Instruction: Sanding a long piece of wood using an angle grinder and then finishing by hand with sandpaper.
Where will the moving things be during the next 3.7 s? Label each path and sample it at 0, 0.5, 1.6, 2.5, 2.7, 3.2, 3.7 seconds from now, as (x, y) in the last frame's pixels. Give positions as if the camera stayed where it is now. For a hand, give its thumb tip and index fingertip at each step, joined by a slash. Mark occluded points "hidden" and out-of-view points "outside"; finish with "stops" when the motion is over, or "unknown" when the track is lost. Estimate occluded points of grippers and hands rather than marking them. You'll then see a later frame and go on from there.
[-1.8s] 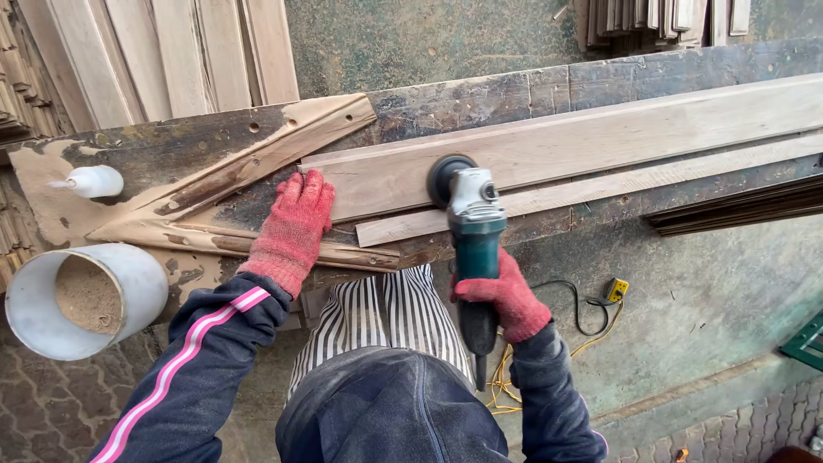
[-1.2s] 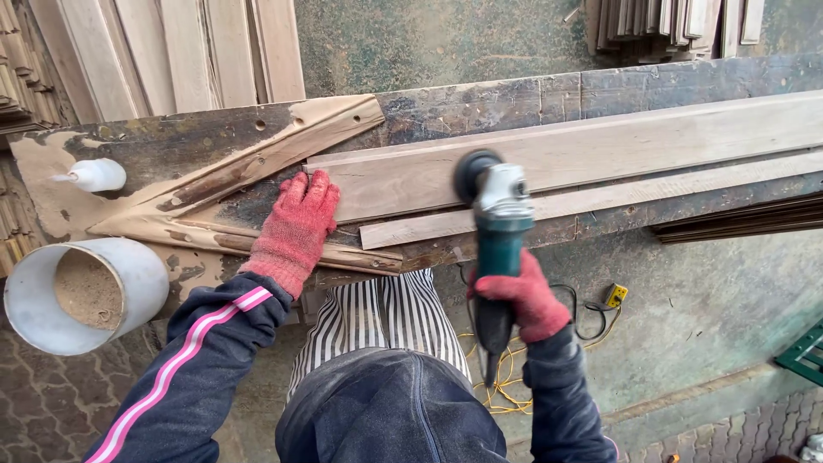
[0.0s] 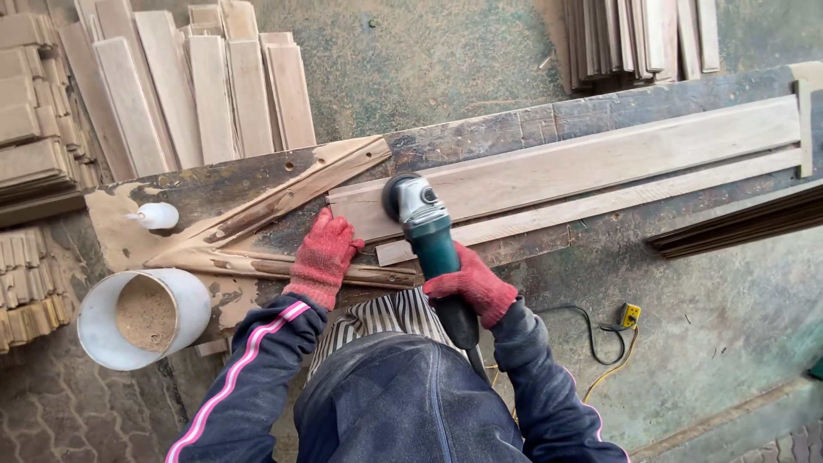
teal angle grinder: (433, 248) (547, 225) (582, 236) outside outside outside outside
left hand: (363, 240)/(351, 227) (345, 237)/(347, 230) (350, 253)/(344, 240) outside outside outside outside
right hand: (420, 296)/(424, 258) (527, 248)/(533, 233) (545, 271)/(543, 243) outside outside outside (800, 164)/(801, 165)

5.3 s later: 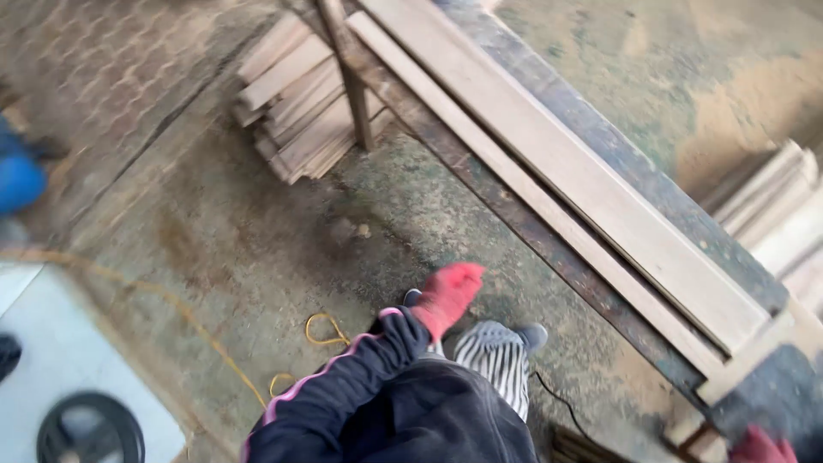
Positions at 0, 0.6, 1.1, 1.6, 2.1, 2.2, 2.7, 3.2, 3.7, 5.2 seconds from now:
folded piece of sandpaper: hidden (617, 226) (694, 262) (689, 257) (732, 284) (628, 194) (643, 247) (617, 240) (563, 202) (659, 195)
left hand: (480, 284)/(482, 272) (560, 150)/(562, 114) (558, 140)/(560, 111) (559, 133)/(560, 107) (555, 128)/(559, 101) (553, 130)/(558, 102) (554, 126)/(556, 101) (551, 129)/(558, 102) (552, 129)/(555, 103) (541, 120)/(551, 97)
right hand: (761, 389)/(763, 390) (597, 240)/(610, 224) (642, 260)/(670, 260) (641, 262)/(668, 257) (681, 278)/(708, 282) (595, 208)/(619, 202) (593, 245)/(629, 247) (577, 238)/(609, 240) (540, 213)/(561, 208) (640, 204)/(648, 199)

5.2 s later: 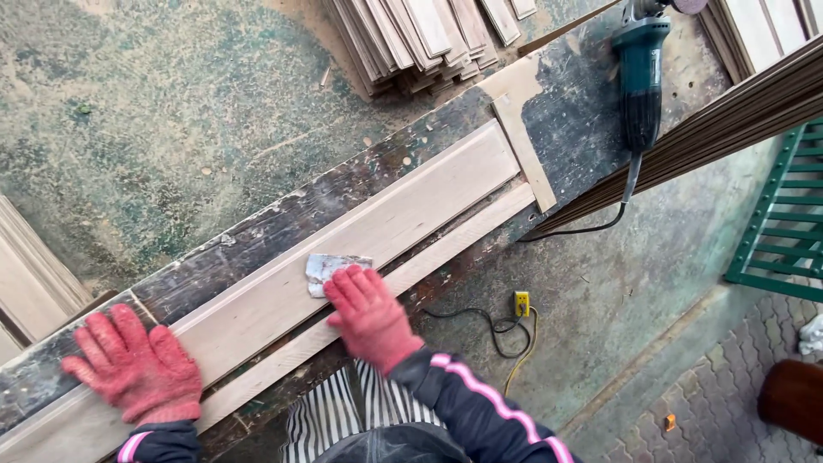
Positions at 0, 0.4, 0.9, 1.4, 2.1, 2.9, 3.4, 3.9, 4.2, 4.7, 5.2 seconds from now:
folded piece of sandpaper: (334, 273) (513, 129) (527, 106) (473, 123) (375, 241) (463, 185) (495, 151) (479, 175) (476, 180) (505, 148) (468, 152)
left hand: (165, 329)/(123, 310) (157, 325)/(121, 305) (177, 306)/(141, 286) (180, 300)/(148, 283) (182, 300)/(150, 282) (178, 300)/(146, 285) (181, 304)/(146, 287) (180, 305)/(146, 288) (181, 308)/(146, 289) stops
right hand: (339, 292)/(334, 270) (492, 169)/(503, 145) (528, 123)/(528, 117) (460, 155)/(467, 136) (396, 232)/(389, 224) (477, 186)/(474, 181) (486, 170)/(490, 170) (480, 182)/(481, 182) (482, 186)/(482, 178) (497, 164)/(499, 163) (462, 168)/(461, 159)

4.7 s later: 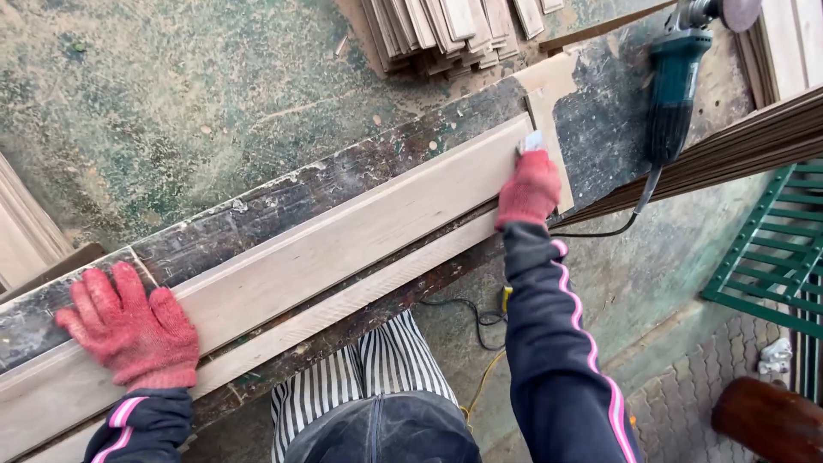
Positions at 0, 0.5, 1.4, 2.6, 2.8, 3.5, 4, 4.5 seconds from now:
folded piece of sandpaper: (530, 144) (491, 145) (387, 186) (473, 172) (504, 133) (421, 163) (376, 213) (39, 341)
long wide wooden plank: (264, 278) (264, 278) (264, 278) (264, 278) (264, 278) (260, 259) (227, 266) (216, 279)
left hand: (158, 282)/(123, 262) (155, 282)/(118, 263) (159, 280)/(116, 256) (149, 275)/(110, 257) (148, 273)/(107, 252) (165, 273)/(109, 245) outside outside
right hand: (518, 160)/(520, 160) (481, 161)/(482, 152) (374, 206)/(371, 194) (446, 211)/(476, 171) (465, 179)/(491, 147) (381, 237)/(397, 185) (327, 245)/(349, 212) (82, 391)/(28, 359)

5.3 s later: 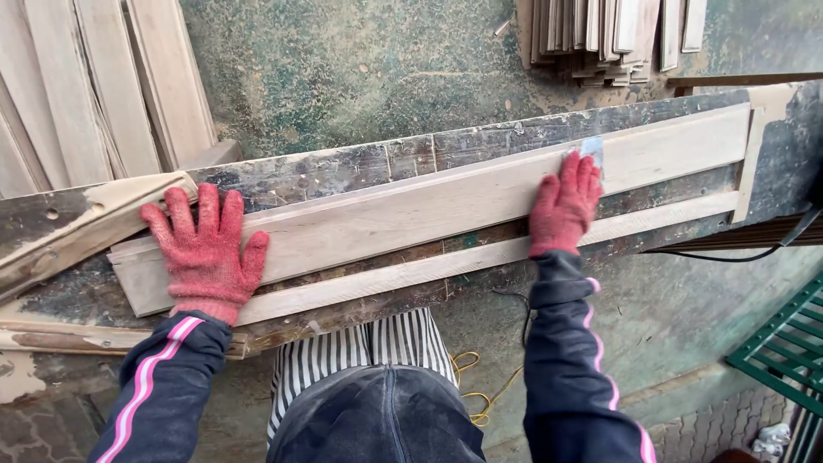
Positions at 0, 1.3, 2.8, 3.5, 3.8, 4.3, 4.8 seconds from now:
folded piece of sandpaper: (589, 153) (429, 222) (430, 185) (594, 153) (379, 201) (438, 207) (438, 189)
right hand: (537, 179)/(555, 153) (419, 268)/(416, 240) (426, 229)/(426, 205) (550, 180)/(561, 162) (388, 235)/(389, 202) (435, 244)/(432, 215) (429, 221)/(428, 205)

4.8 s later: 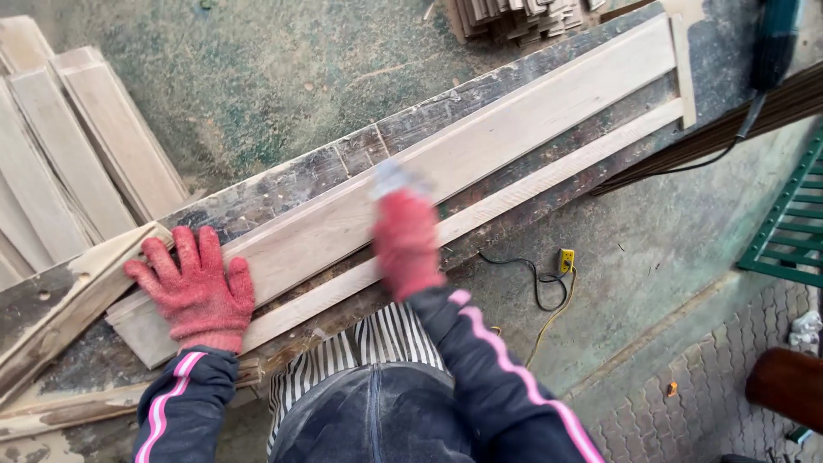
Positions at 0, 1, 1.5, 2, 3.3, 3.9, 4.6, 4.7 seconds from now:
folded piece of sandpaper: (396, 180) (458, 151) (324, 223) (465, 143) (267, 224) (217, 251) (373, 175) (282, 227)
left hand: (241, 258)/(203, 231) (237, 259)/(198, 230) (230, 260)/(195, 232) (237, 253)/(207, 221) (183, 317)/(158, 287) (182, 312)/(170, 290) (193, 310)/(161, 287) (193, 310)/(162, 287)
right hand: (395, 212)/(391, 197) (449, 178)/(455, 159) (330, 267)/(320, 223) (424, 181)/(452, 144) (293, 284)/(268, 238) (248, 321)/(228, 257) (355, 193)/(361, 165) (276, 235)/(274, 210)

